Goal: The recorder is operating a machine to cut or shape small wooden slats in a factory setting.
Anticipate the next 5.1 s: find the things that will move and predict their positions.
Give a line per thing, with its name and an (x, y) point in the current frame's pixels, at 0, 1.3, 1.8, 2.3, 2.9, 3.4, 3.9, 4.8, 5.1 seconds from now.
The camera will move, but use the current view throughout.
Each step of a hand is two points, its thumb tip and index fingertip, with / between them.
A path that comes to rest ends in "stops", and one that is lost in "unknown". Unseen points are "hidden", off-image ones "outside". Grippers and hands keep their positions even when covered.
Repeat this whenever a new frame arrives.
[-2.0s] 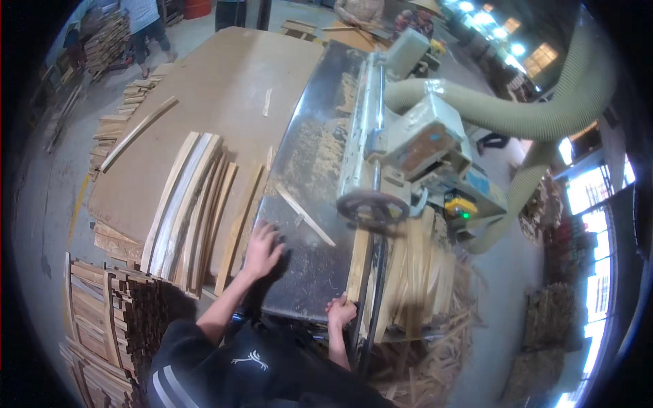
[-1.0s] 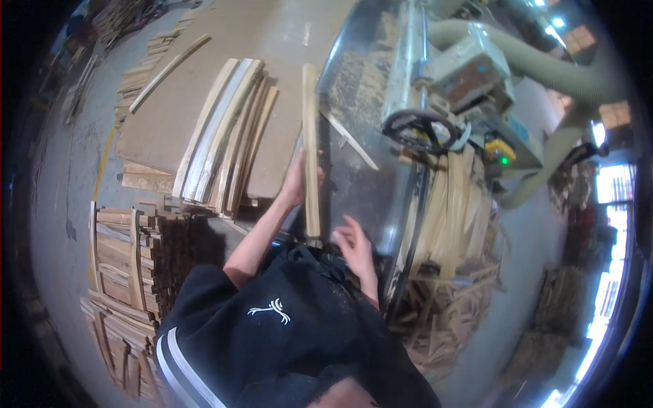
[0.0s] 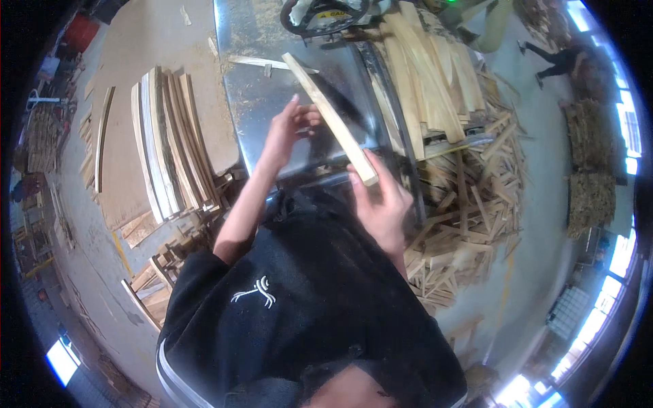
narrow tan wooden slat: (329, 115) (199, 130) (213, 127) stops
tan wooden slat: (196, 133) (196, 133) (222, 123) (240, 119) (302, 109) (360, 108) (339, 89) (357, 91) (361, 93)
left hand: (293, 99)/(310, 111) (197, 121)/(194, 122) (233, 126)/(219, 125) (239, 120)/(244, 122) (312, 120)/(315, 122) (377, 125)/(374, 130) (278, 98)/(284, 95) (367, 131)/(367, 124) (362, 123)/(368, 124)
right hand: (357, 173)/(371, 148) (368, 136)/(356, 133) (321, 189)/(326, 176) (321, 186)/(324, 174) (359, 179)/(355, 175) (378, 181)/(370, 186) (353, 131)/(341, 141) (360, 134)/(349, 142) (364, 135)/(352, 148)

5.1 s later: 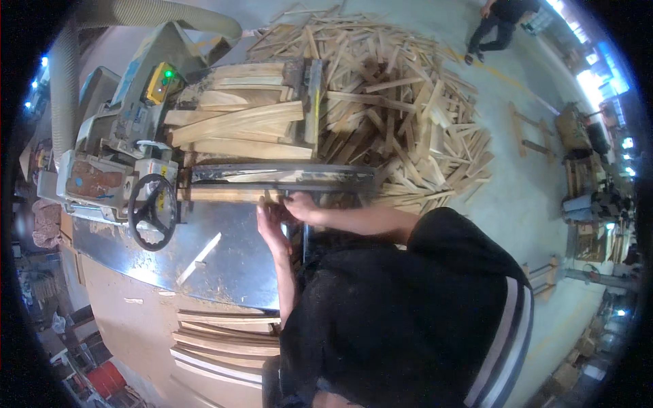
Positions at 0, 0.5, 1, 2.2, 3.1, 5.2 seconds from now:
tan wooden slat: (235, 195) (234, 199) (243, 196) (238, 193) (203, 193) hidden
left hand: (257, 209)/(265, 196) (270, 211)/(281, 200) (248, 216)/(259, 201) (242, 213)/(256, 194) (215, 278)/(210, 276) (244, 243)/(249, 225)
right hand: (276, 199)/(287, 211) (291, 198)/(299, 213) (290, 198)/(296, 209) (284, 198)/(294, 211) (222, 196)/(227, 209) (330, 230)/(309, 213)

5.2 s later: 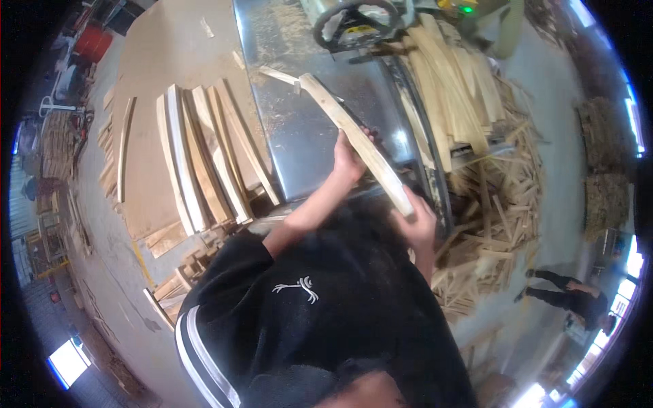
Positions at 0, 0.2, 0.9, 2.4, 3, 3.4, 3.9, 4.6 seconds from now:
narrow tan wooden slat: (246, 142) (246, 142) (246, 142) (246, 142) (246, 142) (246, 142) (246, 142) (280, 128)
curved pale wooden slat: (356, 140) (366, 144) (381, 112) hidden hidden hidden hidden hidden
pale slat with dark knot: hidden hidden hidden (279, 127) (366, 145) (394, 124) (383, 90) (377, 70)
left hand: (339, 128)/(359, 127) (360, 134)/(373, 139) (382, 119)/(387, 127) (265, 125)/(275, 115) (359, 139)/(364, 146) (412, 173)/(401, 144) (336, 119)/(323, 104) (267, 143)/(266, 137)
right hand: (394, 213)/(405, 188) (391, 222)/(404, 201) (383, 177)/(379, 180) (374, 188)/(372, 178) (400, 206)/(407, 195) (411, 193)/(398, 190) (390, 121)/(384, 131) (316, 135)/(314, 136)

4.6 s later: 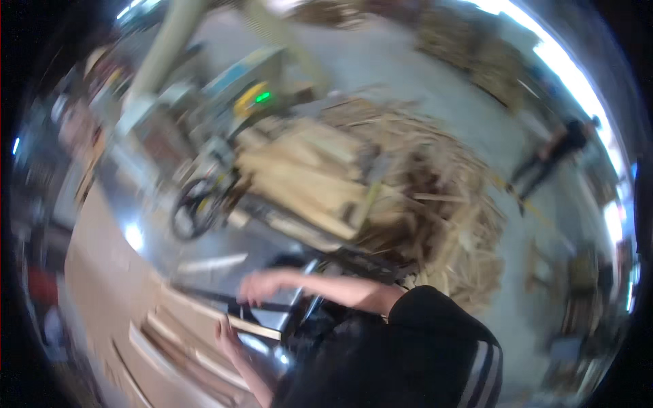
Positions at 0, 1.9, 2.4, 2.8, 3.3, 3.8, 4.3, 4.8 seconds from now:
light yellow wooden slat: (199, 352) (203, 349) (258, 281) (298, 280) (268, 244) (249, 224) (240, 214) hidden
golden brown wooden slat: (205, 351) (205, 351) (205, 351) (205, 351) (205, 351) (197, 345) (213, 318) (270, 279)
left hand: (222, 328)/(219, 323) (214, 356)/(206, 354) (257, 285)/(265, 274) (259, 270)/(286, 257) (271, 237)/(276, 234) (214, 340)/(201, 345) (209, 328)/(209, 313) (263, 284)/(267, 273)
right hand: (244, 300)/(245, 301) (218, 318)/(214, 312) (318, 301)/(307, 287) (340, 299)/(330, 289) (316, 265)/(315, 279) (273, 235)/(274, 250) (246, 225)/(246, 234) (342, 299)/(331, 278)

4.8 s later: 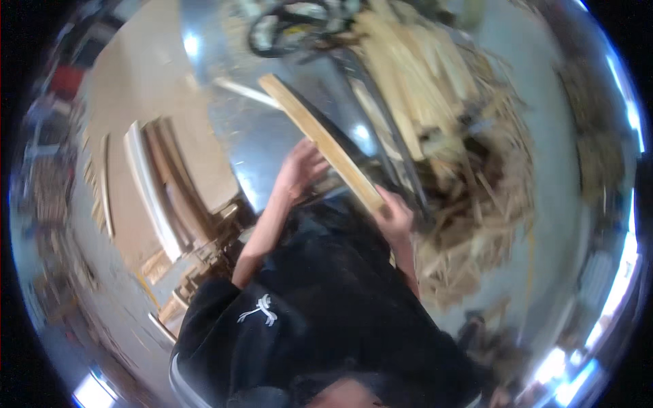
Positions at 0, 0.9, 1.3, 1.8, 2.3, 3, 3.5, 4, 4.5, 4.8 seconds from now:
golden brown wooden slat: (322, 142) (337, 103) (332, 83) (329, 80) (327, 69) (333, 56) hidden hidden hidden hidden
white wooden slat: (152, 191) (152, 191) (152, 191) (151, 192) (152, 190) (152, 199) (147, 201) (155, 196) (159, 195) (172, 185)
left hand: (312, 141)/(319, 133) (265, 115)/(269, 111) (167, 190)/(144, 201) (166, 199)/(153, 198) (166, 201)/(151, 199) (168, 189)/(154, 191) (166, 200)/(152, 204) (174, 199)/(159, 199) (175, 201)/(162, 198) (195, 191)/(178, 192)
right hand: (370, 209)/(378, 183) (359, 148)/(354, 164) (351, 110)/(345, 125) (345, 102)/(339, 115) (337, 86)/(328, 101) (345, 56)/(344, 59) (326, 75)/(321, 77) (330, 79)/(321, 82) (324, 82)/(316, 85) (322, 81)/(313, 86)

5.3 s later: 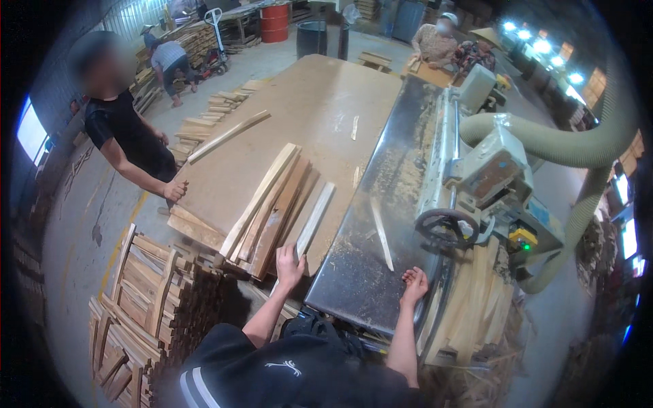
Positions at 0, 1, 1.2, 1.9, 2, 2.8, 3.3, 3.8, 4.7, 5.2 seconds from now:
white wooden slat: (307, 233) (298, 232) (304, 232) (336, 248) (353, 257) (412, 301) (423, 296) (429, 277) (427, 273) hidden
brown wooden slat: hidden hidden hidden (290, 218) (290, 218) (290, 218) (290, 218) (290, 218) (311, 238) (323, 245)
left hand: (302, 256)/(294, 244) (295, 260)/(286, 249) (299, 259)/(290, 245) (335, 257)/(336, 254) (357, 267)/(358, 265) (404, 326)/(401, 331) (411, 322)/(407, 330) (314, 230)/(308, 220) (306, 261)/(300, 255) (336, 265)/(331, 264)
right hand: (422, 269)/(414, 267) (394, 225)/(395, 214) (380, 247)/(388, 242) (352, 311)/(364, 297) (354, 319)/(376, 296) (386, 334)/(399, 322) (392, 337)/(401, 323) (415, 293)/(416, 284) (413, 295)/(412, 289) (420, 262)/(419, 257)

